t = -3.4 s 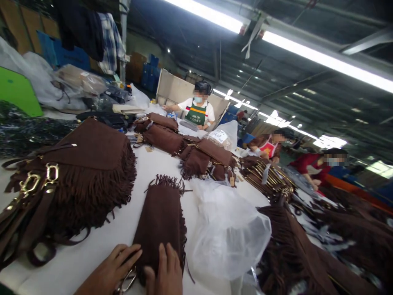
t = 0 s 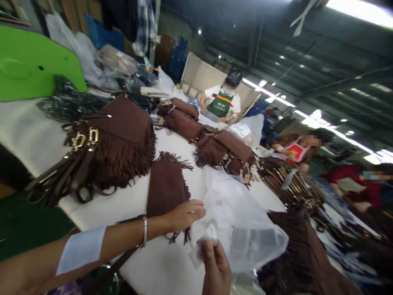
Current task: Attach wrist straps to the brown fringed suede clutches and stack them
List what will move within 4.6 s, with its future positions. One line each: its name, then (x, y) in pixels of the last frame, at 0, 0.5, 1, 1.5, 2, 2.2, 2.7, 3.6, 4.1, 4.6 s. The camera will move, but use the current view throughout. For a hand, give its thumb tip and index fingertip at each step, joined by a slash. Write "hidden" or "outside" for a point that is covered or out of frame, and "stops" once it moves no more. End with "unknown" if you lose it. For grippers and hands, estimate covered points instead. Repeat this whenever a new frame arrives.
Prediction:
brown fringed suede clutch with wrist strap: (166, 188) (168, 193) (164, 198) (159, 198) (163, 198) (165, 197) (163, 197) (162, 200) stops
small clear plastic sleeve: (204, 243) (87, 274) (33, 263) (59, 263) (54, 265) (57, 258) (70, 250) (93, 240) stops
left hand: (203, 217)/(207, 220) (99, 265)/(92, 270) (45, 251)/(45, 264) (56, 275)/(56, 274) (57, 259)/(52, 272) (58, 251)/(56, 267) (81, 237)/(77, 251) (90, 240)/(86, 250) stops
right hand: (208, 242)/(202, 249) (134, 248)/(132, 245) (109, 232)/(108, 228) (67, 259)/(67, 266) (108, 231)/(102, 226) (110, 231)/(105, 233) (113, 228)/(103, 221) (110, 235)/(97, 233) (111, 236)/(99, 235) (112, 234)/(103, 235)

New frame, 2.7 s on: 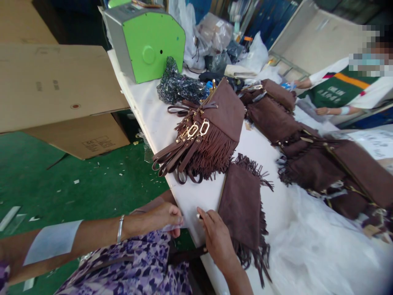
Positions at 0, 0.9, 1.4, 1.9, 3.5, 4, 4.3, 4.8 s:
brown fringed suede clutch with wrist strap: (241, 206) (241, 209) (240, 209) (241, 210) (239, 207) (238, 215) (238, 216) (235, 212)
small clear plastic sleeve: (179, 225) (193, 226) (194, 225) (192, 224) (202, 232) (204, 226) (206, 229) (205, 232)
left hand: (186, 220)/(181, 227) (192, 226)/(188, 232) (191, 224)/(188, 229) (190, 222)/(188, 230) unknown
right hand: (206, 222)/(197, 211) (204, 229)/(195, 221) (205, 230)/(196, 223) (206, 230)/(200, 227) (206, 234)/(202, 226) (221, 243)/(209, 220) (216, 240)/(211, 221) (216, 242)/(215, 232)

